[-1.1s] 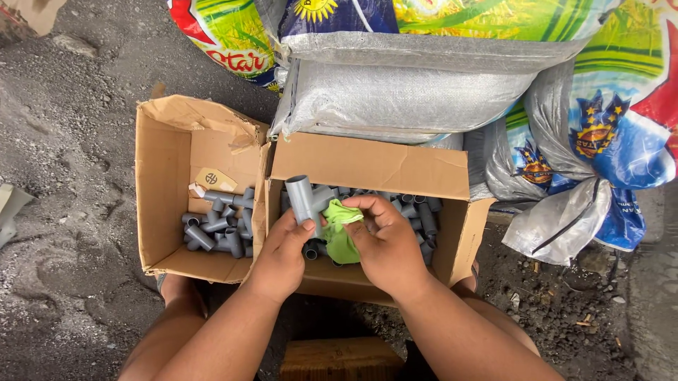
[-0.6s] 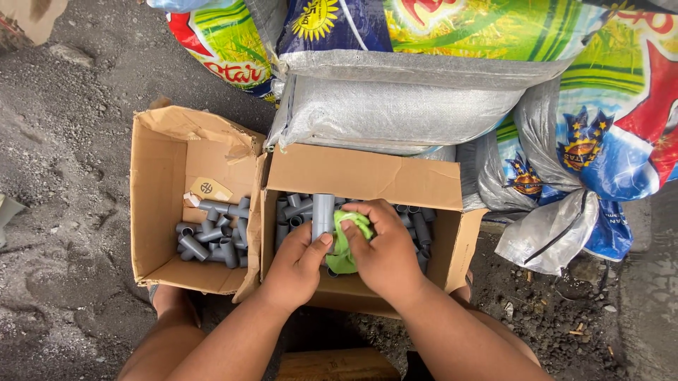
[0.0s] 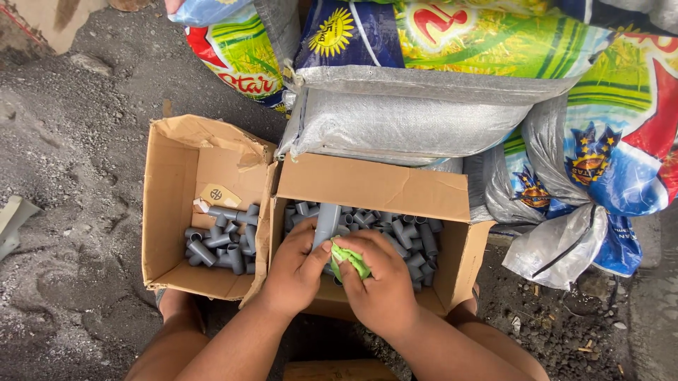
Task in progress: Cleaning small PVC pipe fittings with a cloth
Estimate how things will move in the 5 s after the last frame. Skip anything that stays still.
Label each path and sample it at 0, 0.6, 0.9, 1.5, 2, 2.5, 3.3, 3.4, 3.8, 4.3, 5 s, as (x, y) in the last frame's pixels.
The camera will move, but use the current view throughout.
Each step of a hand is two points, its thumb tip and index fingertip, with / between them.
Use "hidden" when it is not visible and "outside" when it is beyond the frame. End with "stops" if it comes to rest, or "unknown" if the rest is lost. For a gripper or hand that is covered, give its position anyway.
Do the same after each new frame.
gray PVC tee fitting: (326, 225) (332, 230) (341, 223) (337, 232) (339, 232) (341, 228) (327, 234) (331, 227) (320, 244) (321, 231) (323, 230)
green cloth: (347, 261) (344, 263) (347, 260) (358, 250) (356, 255) (337, 262) (343, 256) (336, 262) (346, 258) (342, 260) (341, 261)
left hand: (331, 242)/(338, 254) (323, 234)/(315, 252) (333, 240)/(335, 246) (342, 255)/(339, 235) (344, 259)/(345, 223) (335, 260)/(333, 217) (326, 251)/(325, 236) (324, 252)/(327, 236) (333, 252)/(333, 225) (329, 245)/(326, 208) (322, 241)/(322, 207)
right hand: (345, 258)/(339, 238) (342, 258)/(339, 240) (347, 254)/(343, 235) (362, 235)/(360, 220) (355, 249)/(352, 230) (339, 256)/(331, 245) (344, 248)/(338, 232) (333, 259)/(328, 243) (345, 249)/(339, 235) stops

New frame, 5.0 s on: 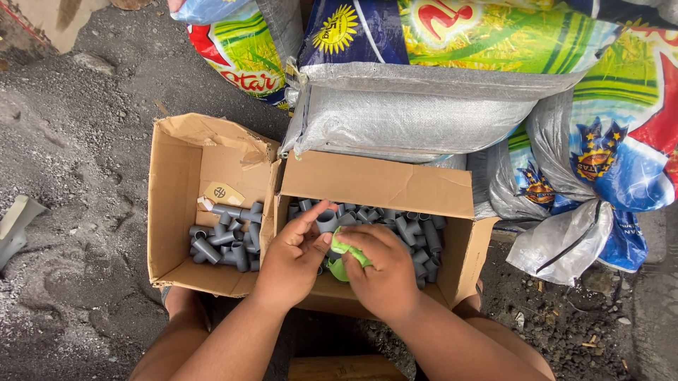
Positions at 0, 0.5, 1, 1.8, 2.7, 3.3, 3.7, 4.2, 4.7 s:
gray PVC tee fitting: (328, 226) (327, 230) (324, 226) (326, 234) (310, 234) (316, 237) (322, 249) (320, 247) (310, 240)
left hand: (327, 237)/(327, 203) (327, 242)/(333, 208) (321, 234)/(323, 203) (341, 242)/(334, 206) (331, 235)/(321, 218) (333, 237)/(328, 219) (338, 254)/(346, 230) (339, 252)/(338, 244) (332, 239)/(329, 230)
right hand: (350, 246)/(341, 232) (344, 246)/(340, 230) (340, 248)/(341, 228) (358, 238)/(348, 227) (348, 233)/(362, 217) (339, 243)/(338, 232) (346, 247)/(349, 244) (352, 246)/(351, 242) (339, 242)/(337, 236)

